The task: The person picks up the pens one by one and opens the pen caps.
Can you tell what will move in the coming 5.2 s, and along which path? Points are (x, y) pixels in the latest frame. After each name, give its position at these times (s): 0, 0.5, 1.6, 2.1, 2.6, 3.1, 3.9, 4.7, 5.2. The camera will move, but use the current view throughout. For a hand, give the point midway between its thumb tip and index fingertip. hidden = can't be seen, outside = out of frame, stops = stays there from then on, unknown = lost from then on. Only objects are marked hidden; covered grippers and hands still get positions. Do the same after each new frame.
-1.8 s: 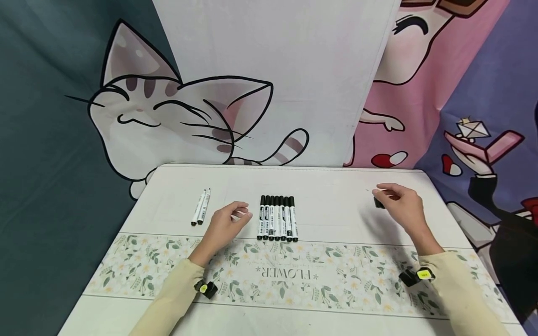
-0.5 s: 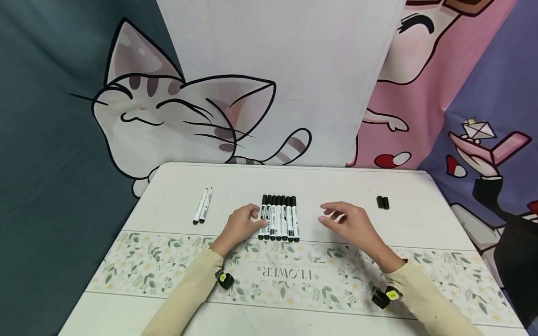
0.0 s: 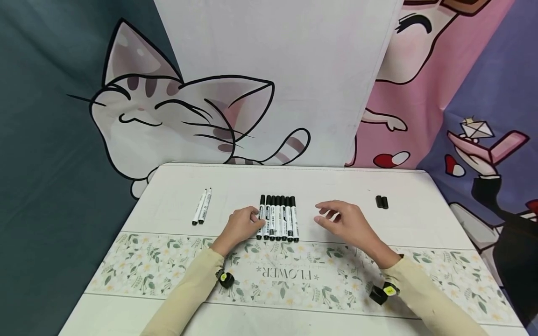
white marker pen: (261, 217) (255, 210) (258, 218) (268, 225) (272, 228) (272, 231) (271, 233) stops
black pen cap: (262, 200) (261, 195) (274, 204) (288, 213) (294, 220) (297, 216) (295, 224) stops
left hand: (260, 217) (250, 219) (260, 218) (267, 227) (274, 230) (280, 231) (278, 236) stops
right hand: (315, 214) (313, 210) (310, 202) (297, 215) (292, 223) (294, 219) (293, 229) (294, 231) (294, 233)

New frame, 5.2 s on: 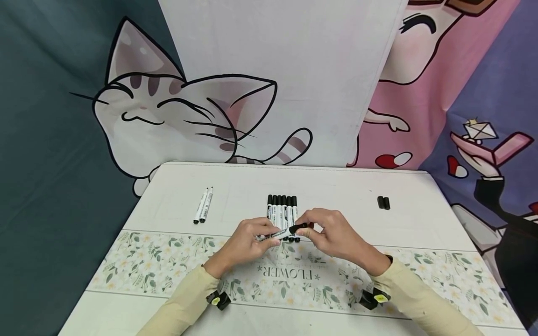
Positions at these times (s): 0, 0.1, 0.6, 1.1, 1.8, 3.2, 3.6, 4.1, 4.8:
white marker pen: (275, 235) (274, 235) (270, 235) (261, 222) (234, 203) (195, 202) stops
black pen cap: (298, 227) (298, 229) (300, 221) (309, 215) (317, 211) (342, 200) (352, 198) (360, 196) (373, 195)
left hand: (281, 239) (281, 239) (276, 238) (262, 226) (234, 207) (192, 200) stops
right hand: (296, 233) (296, 233) (298, 227) (308, 219) (317, 214) (344, 203) (355, 201) (364, 200) (378, 199)

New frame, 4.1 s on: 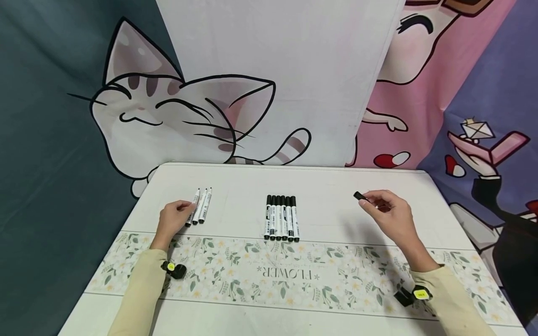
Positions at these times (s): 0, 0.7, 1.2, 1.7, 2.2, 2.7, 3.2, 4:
black pen cap: (359, 196) (372, 195) (383, 193) (388, 190) (391, 191) (391, 195) (391, 199) (391, 202)
left hand: (190, 205) (191, 205) (195, 198) (207, 201) (224, 210) (233, 213) (237, 215) (245, 208)
right hand: (363, 200) (377, 199) (387, 196) (392, 193) (395, 194) (395, 198) (397, 199) (394, 194)

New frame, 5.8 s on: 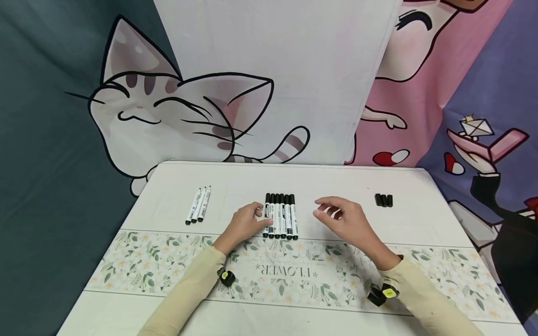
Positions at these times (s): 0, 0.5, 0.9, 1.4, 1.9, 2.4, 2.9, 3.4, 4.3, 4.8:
white marker pen: (266, 217) (265, 217) (264, 215) (259, 209) (261, 208) (264, 217) (270, 222) (270, 227) stops
black pen cap: (267, 198) (267, 198) (267, 197) (267, 194) (274, 193) (285, 204) (294, 214) (295, 215) (295, 218) (296, 221)
left hand: (267, 214) (266, 216) (262, 215) (254, 217) (258, 213) (266, 218) (271, 224) (276, 228) (278, 231) (279, 233)
right hand: (315, 209) (311, 210) (308, 209) (307, 205) (310, 199) (299, 202) (294, 213) (293, 216) (293, 221) (293, 224)

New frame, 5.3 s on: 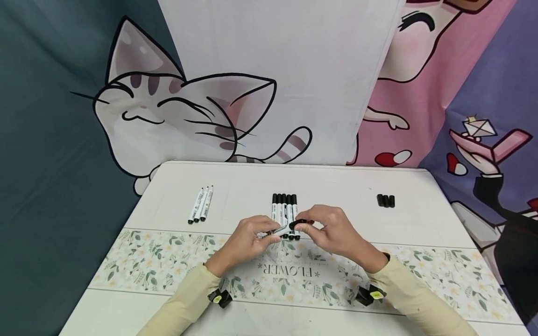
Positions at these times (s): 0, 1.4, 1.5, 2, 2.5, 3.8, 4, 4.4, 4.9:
white marker pen: (276, 231) (276, 229) (273, 228) (257, 211) (231, 200) (191, 198) (189, 201) stops
black pen cap: (298, 223) (306, 215) (308, 215) (316, 213) (326, 209) (346, 192) (350, 191) (356, 189) (361, 187)
left hand: (281, 234) (275, 232) (273, 231) (255, 218) (230, 205) (188, 197) (186, 200) stops
right hand: (295, 227) (303, 219) (306, 218) (316, 218) (327, 213) (351, 196) (353, 194) (359, 192) (366, 191)

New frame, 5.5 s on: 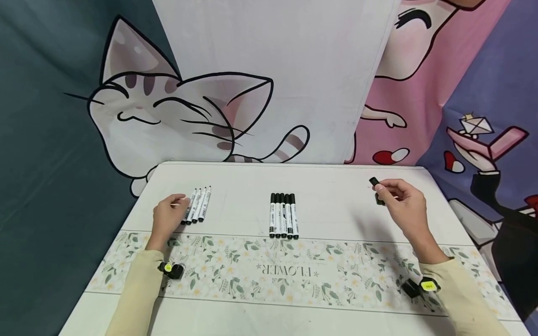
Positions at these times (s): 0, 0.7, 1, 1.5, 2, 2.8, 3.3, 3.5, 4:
black pen cap: (374, 182) (387, 181) (392, 184) (397, 191) (396, 197) stops
left hand: (185, 197) (221, 204) (236, 211) (248, 217) (255, 217) (263, 206) (272, 212) (273, 212) (275, 215)
right hand: (379, 186) (392, 184) (397, 186) (402, 193) (401, 197) (399, 187) (371, 186) (358, 189) (334, 197)

